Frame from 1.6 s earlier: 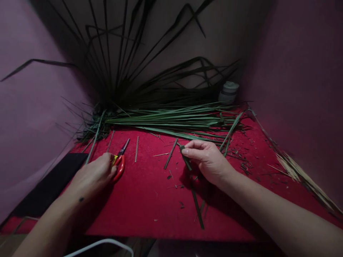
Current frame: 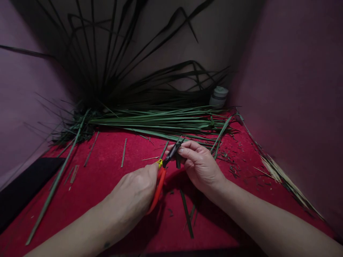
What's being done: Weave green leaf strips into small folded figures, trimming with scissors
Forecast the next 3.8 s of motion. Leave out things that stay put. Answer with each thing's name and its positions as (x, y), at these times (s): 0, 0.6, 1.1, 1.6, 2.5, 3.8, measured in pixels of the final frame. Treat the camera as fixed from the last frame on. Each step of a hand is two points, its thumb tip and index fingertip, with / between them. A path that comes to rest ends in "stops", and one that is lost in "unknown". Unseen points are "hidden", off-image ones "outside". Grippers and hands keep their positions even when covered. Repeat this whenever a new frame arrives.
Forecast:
scissors with yellow and red handles: (162, 170) (139, 182) (115, 164) (107, 159) stops
folded green leaf strip: (178, 155) (150, 163) (145, 166) (163, 169) (169, 161) (156, 145)
left hand: (156, 181)/(159, 180) (133, 196)/(138, 197) (119, 169)/(114, 175) (144, 153)/(147, 154) (168, 155)/(164, 163) (153, 142)/(150, 147)
right hand: (179, 149)/(182, 149) (149, 154)/(151, 154) (143, 157)/(148, 158) (161, 162)/(164, 164) (167, 163)/(170, 166) (188, 148)/(186, 148)

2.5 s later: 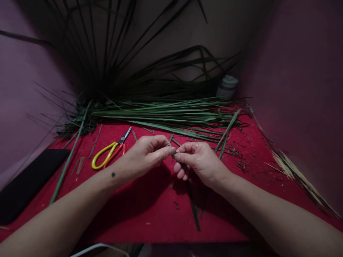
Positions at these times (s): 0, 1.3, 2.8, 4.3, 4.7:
folded green leaf strip: (175, 154) (161, 137) hidden (180, 143) (162, 132)
left hand: (175, 148)/(170, 156) (158, 134)/(154, 139) unknown
right hand: (173, 156)/(176, 160) (194, 142)/(192, 141) (194, 131)/(188, 132) (183, 137)/(187, 151) (195, 134)/(193, 139)

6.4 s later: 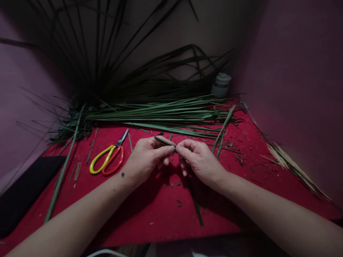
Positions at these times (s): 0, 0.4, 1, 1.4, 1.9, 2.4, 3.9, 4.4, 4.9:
long green leaf strip: (166, 141) (166, 151) (171, 189) (161, 188) (163, 183) (176, 185) (177, 174) (177, 170) (180, 164)
short green leaf strip: (170, 137) (170, 137) (170, 137) (170, 137) (170, 137) (176, 140) (191, 145) (190, 141) (188, 144)
left hand: (175, 146)/(175, 148) (163, 134)/(164, 145) (184, 166)/(178, 176) (182, 159)/(183, 171) (164, 151)/(160, 155) (170, 150)/(165, 157) (180, 171)/(186, 162) (181, 166)/(181, 155) (183, 167)/(184, 153)
right hand: (177, 146)/(179, 156) (172, 167)/(173, 168) (176, 152)/(176, 163) (177, 150)/(178, 155) (184, 165)/(174, 159) (182, 158)/(179, 159) (188, 135)/(185, 143) (180, 150)/(180, 152) (181, 155)/(180, 145)

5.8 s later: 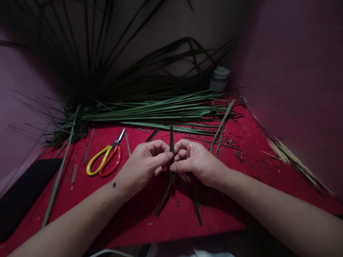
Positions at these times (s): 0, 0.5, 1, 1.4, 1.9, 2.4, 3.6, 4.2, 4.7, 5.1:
long green leaf strip: (166, 193) (164, 179) (179, 160) (178, 145) (180, 148) (175, 154) (176, 156) (179, 149) stops
short green leaf strip: (171, 148) (155, 141) (178, 152) (175, 144) (176, 142) (177, 145) (179, 148) (180, 146) stops
left hand: (176, 154)/(170, 158) (159, 141)/(157, 124) (175, 168)/(173, 178) (174, 157)/(170, 167) (176, 159)/(176, 164) (174, 154)/(174, 146) (175, 157)/(181, 158) (176, 155)/(176, 163) (174, 155)/(174, 164) (173, 156)/(173, 162)
right hand: (172, 170)/(177, 154) (180, 156)/(182, 142) (192, 146)/(191, 132) (179, 145)/(181, 136) (181, 143)/(185, 146) (177, 146)/(183, 148) (177, 149)/(178, 148) (179, 142)/(181, 148) (180, 141)/(180, 146) (181, 140)/(181, 149)

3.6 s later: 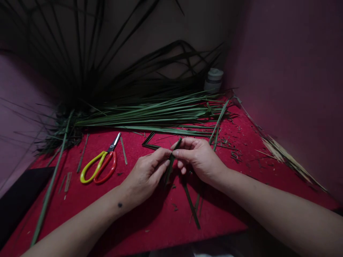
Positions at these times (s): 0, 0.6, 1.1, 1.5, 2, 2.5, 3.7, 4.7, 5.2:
long green leaf strip: (172, 160) (174, 152) (174, 151) (173, 151) (176, 152) (178, 152) (179, 153) (180, 155) (174, 159)
short green leaf strip: (174, 151) (176, 149) (176, 149) (175, 149) (178, 149) (179, 149) (181, 150) (181, 153) (175, 157)
left hand: (171, 161)/(177, 161) (172, 158)/(172, 167) (169, 159)/(171, 167) (169, 160)/(169, 165) (171, 165)/(173, 166) (175, 165)/(177, 172) (176, 169)/(179, 159) (176, 174)/(180, 172) (177, 191)/(195, 192)
right hand: (173, 153)/(174, 151) (175, 146)/(177, 151) (175, 144)/(176, 149) (175, 144)/(176, 152) (179, 140)/(181, 150) (181, 134)/(180, 143) (183, 133)/(185, 140) (181, 139)/(182, 143) (170, 150)/(176, 158)

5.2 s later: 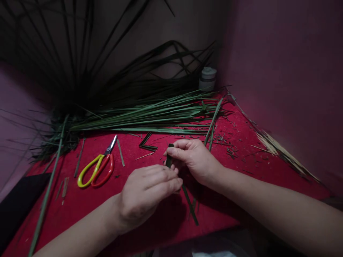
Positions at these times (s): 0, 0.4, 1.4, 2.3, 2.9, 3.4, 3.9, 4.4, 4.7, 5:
long green leaf strip: (169, 158) (168, 157) (167, 160) (161, 158) (163, 158) (159, 155) (160, 152) (157, 154) stops
short green leaf strip: (170, 156) (169, 155) (167, 159) (160, 157) (162, 157) (157, 154) (159, 150) (156, 152) stops
left hand: (173, 189)/(191, 189) (169, 164)/(175, 161) (168, 160)/(166, 154) (160, 150)/(159, 150) (158, 149)/(158, 150) (157, 147)/(156, 150) (164, 154)/(164, 149) (161, 152)/(158, 156) (161, 152)/(157, 155) (163, 154)/(161, 157)
right hand: (165, 149)/(172, 157) (165, 152)/(167, 163) (170, 163)/(174, 176) (156, 176)/(157, 154) (162, 163)/(161, 168) (159, 165)/(161, 167) (160, 162)/(165, 168) stops

